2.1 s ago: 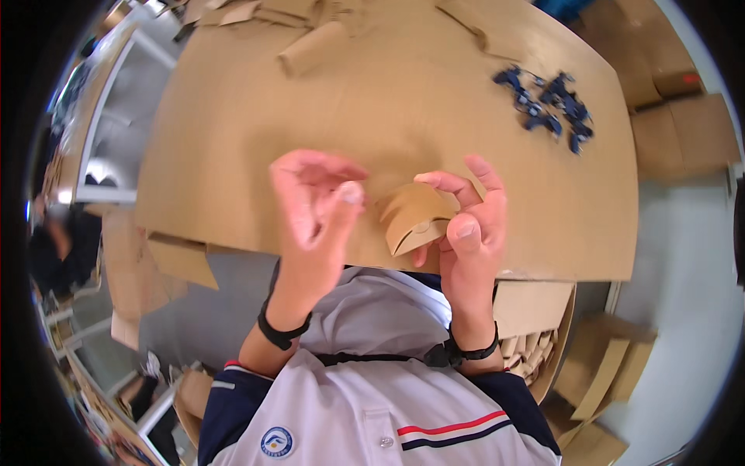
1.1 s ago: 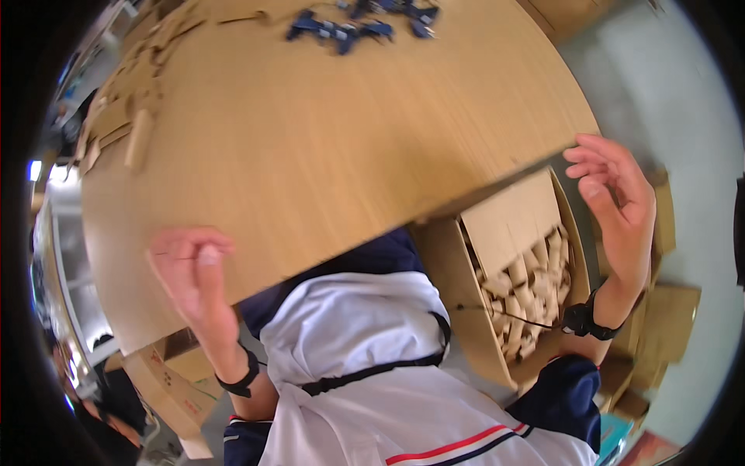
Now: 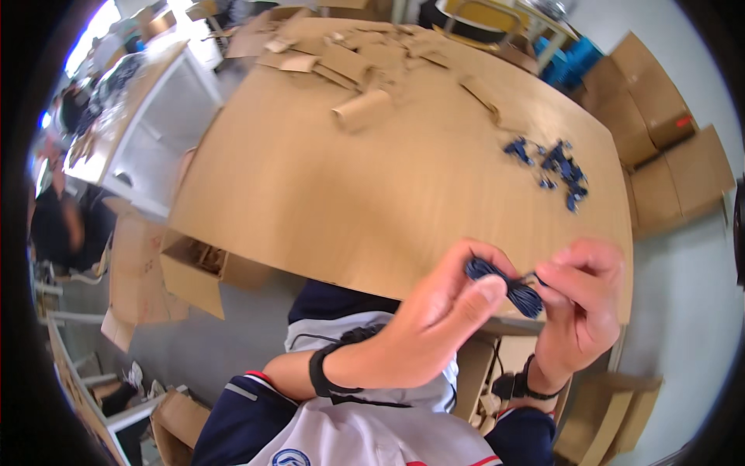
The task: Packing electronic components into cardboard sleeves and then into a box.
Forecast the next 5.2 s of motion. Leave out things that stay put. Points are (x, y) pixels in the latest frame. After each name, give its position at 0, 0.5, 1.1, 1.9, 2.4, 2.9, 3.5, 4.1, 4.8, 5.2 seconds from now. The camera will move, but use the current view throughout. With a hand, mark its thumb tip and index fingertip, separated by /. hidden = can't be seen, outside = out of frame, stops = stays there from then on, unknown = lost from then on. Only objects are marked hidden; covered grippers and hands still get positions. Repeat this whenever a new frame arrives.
brown cardboard sleeve: (363, 110) (363, 110) (363, 110) (363, 110) (363, 110) (363, 110) (363, 110) (354, 140) (343, 176) (293, 193)
coiled dark blue earphones: (506, 287) (501, 307) hidden hidden hidden hidden hidden (587, 198) (634, 176) (661, 205)
left hand: (493, 281)/(499, 270) (514, 300)/(495, 280) (516, 280)/(502, 259) (490, 294)/(487, 269) (484, 297)/(485, 279) (448, 314)/(461, 285) (476, 333)/(497, 296) (384, 123)/(377, 99) (336, 193)/(350, 161) (296, 201)/(299, 172)
right hand: (534, 276)/(548, 258) (516, 294)/(523, 274) (542, 266)/(546, 253) (506, 251)/(505, 225) (505, 233)/(509, 200) (537, 202)/(542, 142) (623, 206)/(614, 128) (610, 206)/(625, 176) (657, 177)/(670, 149) (694, 214)/(705, 166)

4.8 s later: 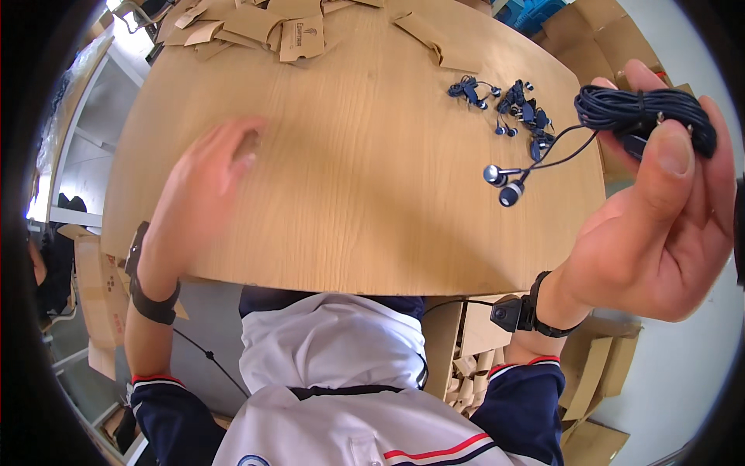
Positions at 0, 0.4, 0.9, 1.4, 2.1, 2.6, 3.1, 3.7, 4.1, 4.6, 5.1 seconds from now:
brown cardboard sleeve: (244, 147) (191, 178) (398, 287) (374, 302) (366, 268) (359, 248) (445, 225) (412, 285) (408, 363) (370, 275) hidden
coiled dark blue earphones: (638, 114) (694, 169) (521, 434) (415, 345) (362, 265) hidden hidden hidden hidden hidden hidden
left hand: (241, 168)/(254, 127) (196, 189)/(195, 155) (428, 317)/(428, 287) (427, 332)/(444, 287) (397, 293)/(410, 263) (377, 268)/(407, 248) (395, 297)/(354, 163) (384, 359)/(407, 352) (374, 404)/(375, 365) (407, 333)/(393, 252) (418, 313)/(442, 314)

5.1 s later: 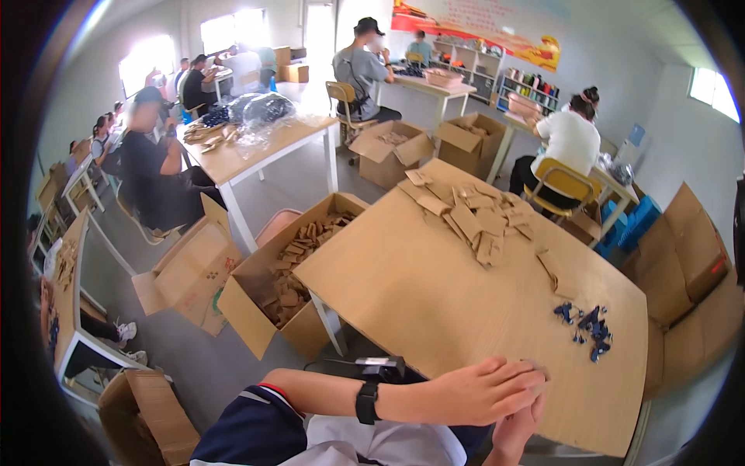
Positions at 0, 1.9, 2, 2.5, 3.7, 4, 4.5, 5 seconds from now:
coiled dark blue earphones: (565, 312) (565, 312) (565, 312) (565, 312) (565, 312) (569, 321) (591, 338) (583, 337)
left hand: (511, 402)/(529, 393) (528, 400)/(535, 409) (514, 426)/(512, 431) (503, 460)/(514, 448) (512, 256)/(524, 232) (515, 306)/(524, 283) (588, 354)/(590, 332) (571, 327)/(592, 308)
right hand: (525, 388)/(528, 367) (503, 420)/(520, 392) (491, 442)/(498, 409) (475, 448)/(467, 424) (619, 417)/(620, 410) (569, 322)/(571, 316) (609, 338)/(615, 320) (606, 341)/(601, 320)

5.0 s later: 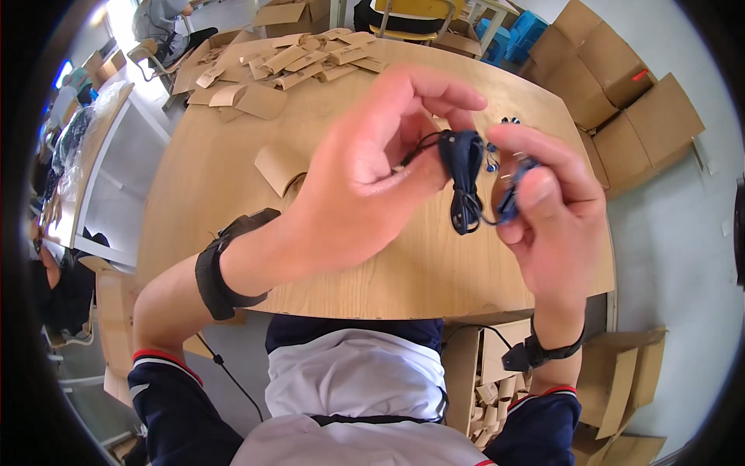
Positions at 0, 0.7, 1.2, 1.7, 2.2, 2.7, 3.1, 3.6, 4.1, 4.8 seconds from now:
coiled dark blue earphones: (464, 175) (453, 167) (421, 178) (426, 229) (283, 398) (291, 318) (327, 303) hidden hidden hidden
brown cardboard sleeve: hidden hidden (310, 242) (328, 294) (380, 317) (366, 305) (378, 303) (391, 297) (358, 239) (358, 257)
left hand: (439, 158)/(468, 109) (407, 181)/(415, 172) (284, 232)/(323, 212) (324, 303)/(347, 264) (394, 343)/(397, 312) (393, 341)/(403, 307) (393, 330)/(403, 311) (392, 325)/(404, 309) (334, 206)/(396, 217) (356, 307)/(350, 293)
right hand: (527, 171)/(498, 128) (481, 167)/(481, 130) (484, 168)/(484, 108) (542, 210)/(569, 97) (432, 441)/(362, 420) (353, 332)/(344, 299) (361, 328)/(364, 302) (399, 321)/(403, 315) (363, 279)/(373, 244) (432, 296)/(402, 246)

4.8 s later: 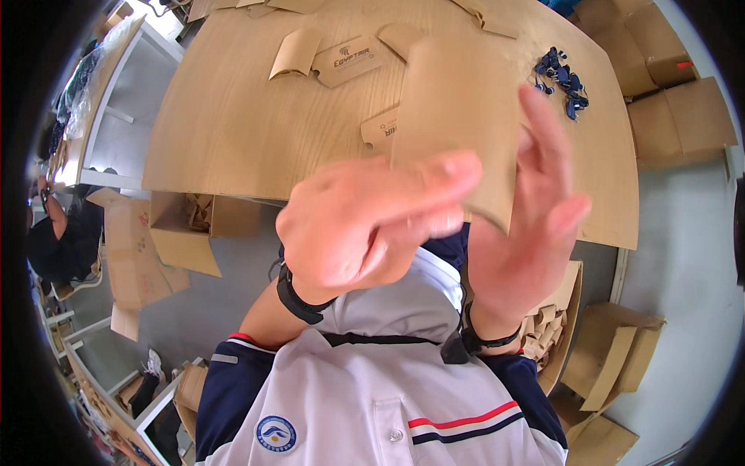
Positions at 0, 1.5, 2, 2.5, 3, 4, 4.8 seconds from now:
brown cardboard sleeve: (456, 130) (487, 191) (535, 188) (502, 192) (470, 169) hidden (491, 267)
left hand: (450, 187)/(458, 164) (451, 214)/(452, 132) (479, 213)/(507, 193) (484, 173)/(491, 140) (454, 161)/(471, 119) (452, 294)/(451, 291) (452, 273)/(502, 201)
right hand: (545, 181)/(512, 124) (449, 219)/(442, 177) (509, 196)/(514, 147) (508, 188)/(507, 179) (478, 171)/(480, 148) (453, 281)/(417, 258) (510, 318)/(484, 262)

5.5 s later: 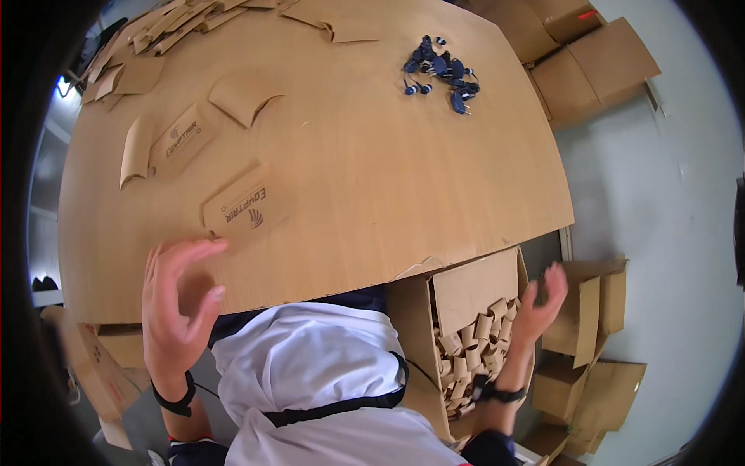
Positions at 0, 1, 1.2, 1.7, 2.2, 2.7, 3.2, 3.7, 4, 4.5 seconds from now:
printed brown cardboard sleeve: (242, 205) (242, 205) (242, 205) (242, 205) (242, 205) (257, 204) (275, 250) (303, 307) (305, 326) (283, 318)
coiled dark blue earphones: hidden (332, 228) (297, 367) (282, 308) (353, 298) (452, 256) (533, 219) (688, 322) hidden (250, 434)
left hand: (204, 297)/(199, 255) (311, 315)/(254, 250) (295, 323)/(290, 303) (234, 277)/(221, 227) (307, 310)/(308, 283) (254, 259)/(250, 208) (252, 252)/(273, 219) (317, 335)/(328, 287) (354, 357)/(357, 301) (338, 360)/(332, 294)
right hand: (526, 284)/(553, 268) (414, 196)/(414, 111) (331, 375)/(322, 336) (291, 322)/(289, 276) (353, 304)/(351, 260) (437, 264)/(473, 208) (566, 274)/(639, 109) unknown

